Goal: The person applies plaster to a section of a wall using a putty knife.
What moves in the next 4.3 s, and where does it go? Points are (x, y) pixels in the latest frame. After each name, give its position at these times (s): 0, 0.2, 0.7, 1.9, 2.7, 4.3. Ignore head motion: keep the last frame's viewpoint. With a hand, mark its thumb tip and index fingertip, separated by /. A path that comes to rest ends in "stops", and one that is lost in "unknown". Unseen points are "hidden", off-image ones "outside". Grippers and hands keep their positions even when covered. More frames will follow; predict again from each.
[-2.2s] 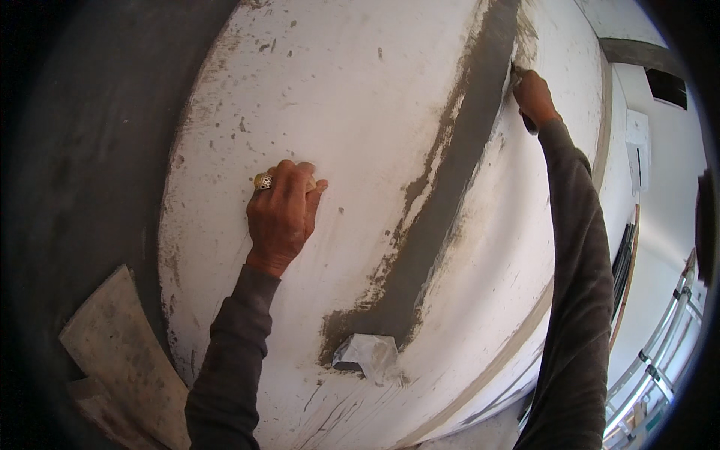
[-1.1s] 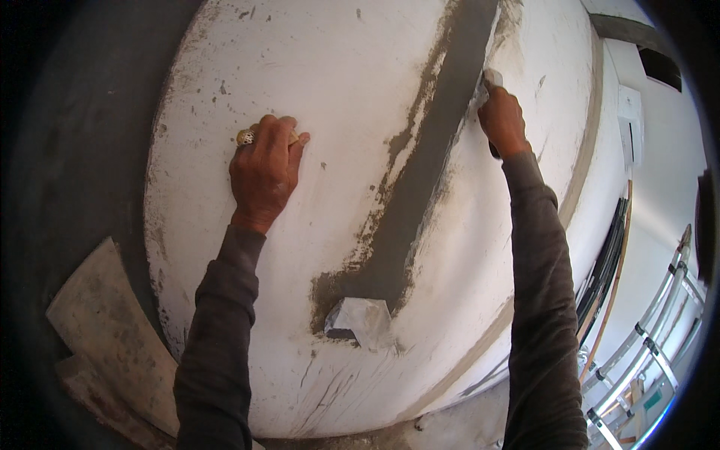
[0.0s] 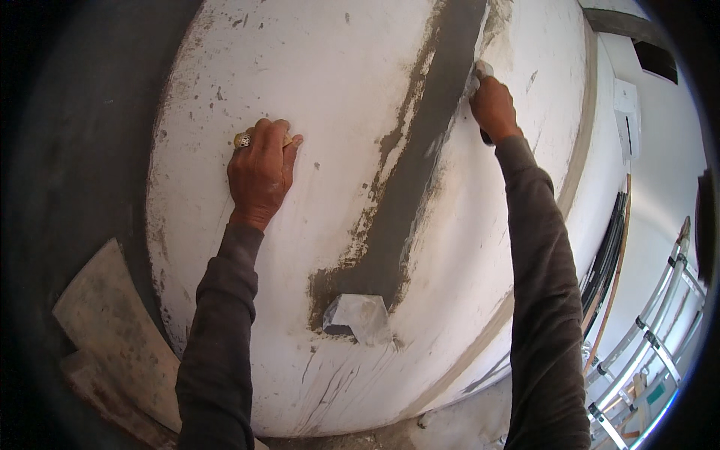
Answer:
putty knife with black handle: (484, 83) (491, 72) (490, 66) (501, 48) (504, 46) (476, 121)
right hand: (480, 90)/(481, 83) (483, 76)/(487, 71) (485, 68)/(489, 68) (493, 45)/(499, 48) (500, 48)/(497, 34) (474, 136)/(472, 110)

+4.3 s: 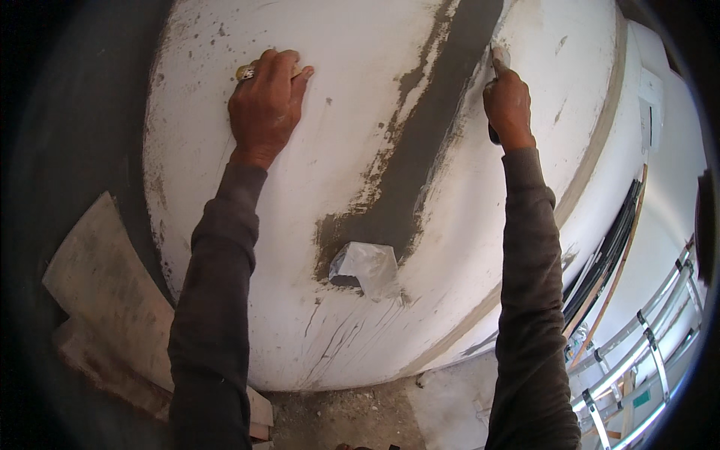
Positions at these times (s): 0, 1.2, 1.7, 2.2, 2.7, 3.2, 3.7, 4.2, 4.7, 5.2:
putty knife with black handle: (499, 72) (500, 61) (512, 36) (518, 26) (523, 18) (533, 21) (478, 116) (481, 113) (486, 101) (497, 81)
right hand: (497, 87)/(496, 61) (497, 75)/(500, 51) (501, 48)/(507, 41) (509, 36)/(511, 19) (514, 18)/(518, 11) (530, 22)/(524, 0) (476, 146)/(479, 101) (477, 137)/(481, 97) (481, 123)/(485, 90) (490, 106)/(493, 72)

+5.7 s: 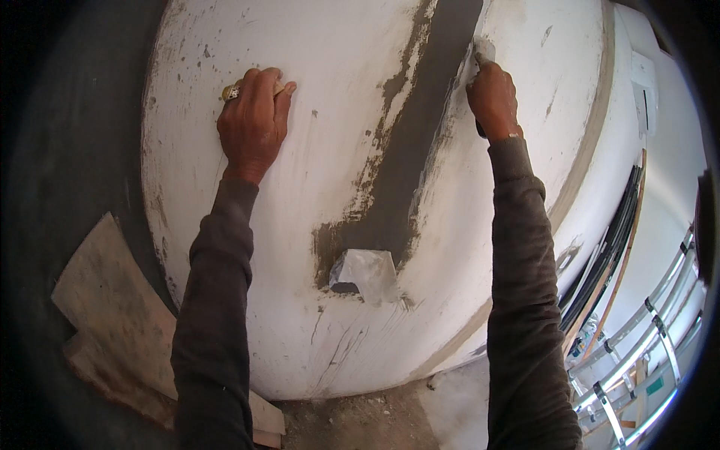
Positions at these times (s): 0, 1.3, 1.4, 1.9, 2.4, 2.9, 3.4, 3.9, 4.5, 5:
putty knife with black handle: (484, 63) (480, 74) (470, 91) (478, 83) (478, 74) (473, 96) (471, 103) (470, 106) (475, 86) (477, 83)
right hand: (480, 85)/(480, 63) (477, 98)/(475, 88) (474, 111)/(472, 87) (470, 108)/(471, 101) (471, 99)/(472, 91) (472, 122)/(471, 78) (467, 131)/(466, 103) (463, 134)/(463, 106) (467, 115)/(467, 89) (471, 110)/(472, 77)

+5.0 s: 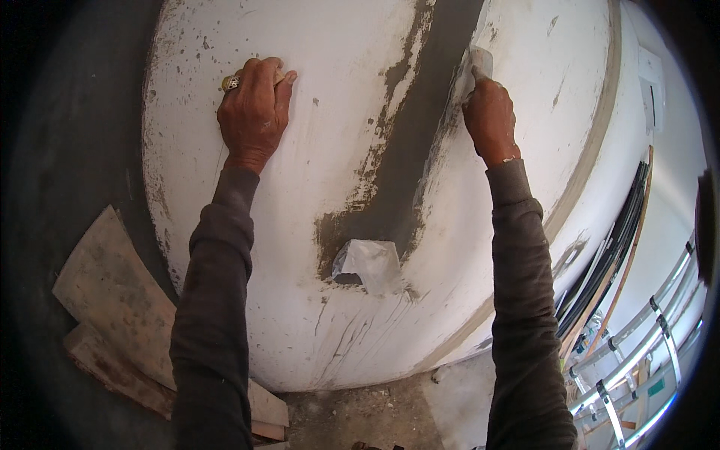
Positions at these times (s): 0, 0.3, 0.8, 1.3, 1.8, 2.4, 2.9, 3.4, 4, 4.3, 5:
putty knife with black handle: (481, 72) (478, 69) (487, 51) (491, 37) (494, 30) (503, 21) (506, 263) (484, 154) (458, 139) (457, 133) (470, 100)
right hand: (475, 99)/(476, 66) (477, 97)/(478, 56) (476, 73)/(483, 69) (486, 56)/(492, 52) (493, 45)/(495, 40) (501, 32)/(499, 18) (516, 275)/(515, 273) (493, 189)/(480, 145) (457, 163)/(457, 121) (456, 154)/(455, 114) (468, 125)/(465, 87)

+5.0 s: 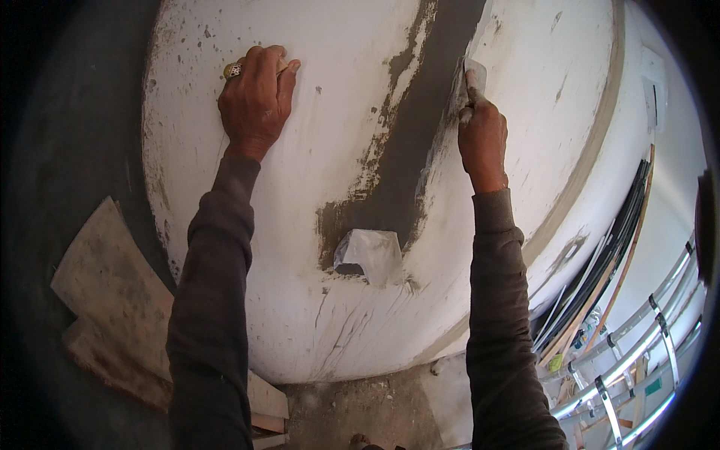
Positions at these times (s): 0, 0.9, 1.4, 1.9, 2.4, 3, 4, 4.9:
putty knife with black handle: (475, 91) (473, 91) (472, 94) (475, 84) (477, 76) (471, 79) (475, 67) (470, 140)
right hand: (472, 116)/(469, 78) (472, 114)/(469, 88) (473, 117)/(469, 81) (472, 111)/(470, 72) (476, 102)/(474, 68) (474, 98)/(473, 78) (464, 85)/(481, 48) (465, 156)/(478, 109)

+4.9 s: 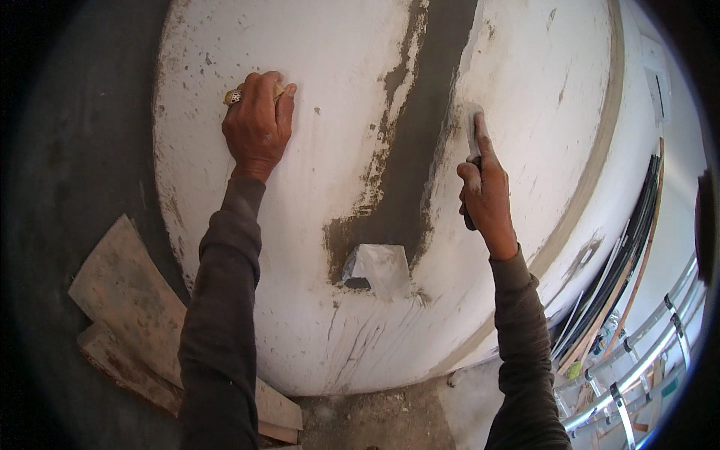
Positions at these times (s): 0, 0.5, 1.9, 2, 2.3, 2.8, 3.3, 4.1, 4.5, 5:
putty knife with black handle: (475, 151) (472, 113) (470, 118) (470, 121) (473, 107) (470, 116) (471, 135) (465, 147) (469, 144) (469, 134)
right hand: (471, 167)/(481, 119) (465, 135)/(469, 97) (465, 145)/(465, 135) (464, 144)/(465, 133) (463, 132)/(469, 98) (462, 135)/(467, 97) (461, 153)/(465, 113) (456, 169)/(462, 128) (460, 165)/(463, 125) (462, 158)/(465, 120)

